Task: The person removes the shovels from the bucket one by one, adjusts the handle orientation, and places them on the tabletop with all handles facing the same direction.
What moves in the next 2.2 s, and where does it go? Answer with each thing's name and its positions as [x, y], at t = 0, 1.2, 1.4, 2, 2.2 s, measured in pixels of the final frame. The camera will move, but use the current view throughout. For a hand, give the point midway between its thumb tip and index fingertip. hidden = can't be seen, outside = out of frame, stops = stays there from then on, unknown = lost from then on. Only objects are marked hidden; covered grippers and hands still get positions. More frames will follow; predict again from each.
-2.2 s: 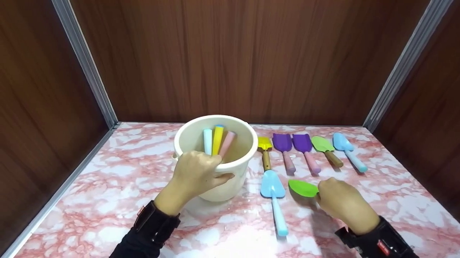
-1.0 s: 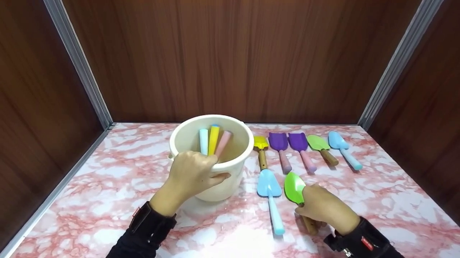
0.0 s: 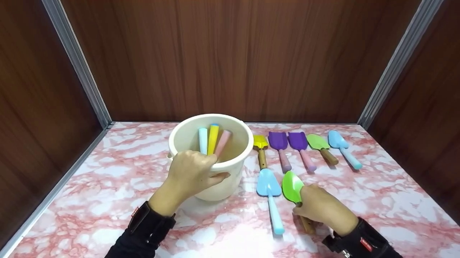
right hand: [301, 207] [311, 195] [315, 182] [300, 135] unknown

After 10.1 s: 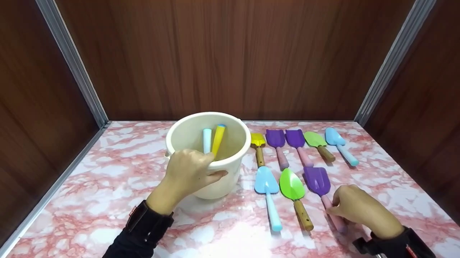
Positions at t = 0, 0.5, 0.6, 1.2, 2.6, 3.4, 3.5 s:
green shovel with yellow handle: [217, 142] [217, 142] [217, 142] [217, 142] [217, 153] [225, 147] hidden
right hand: [334, 211] [335, 211] [335, 211] [334, 189] [222, 151] [237, 140] unknown

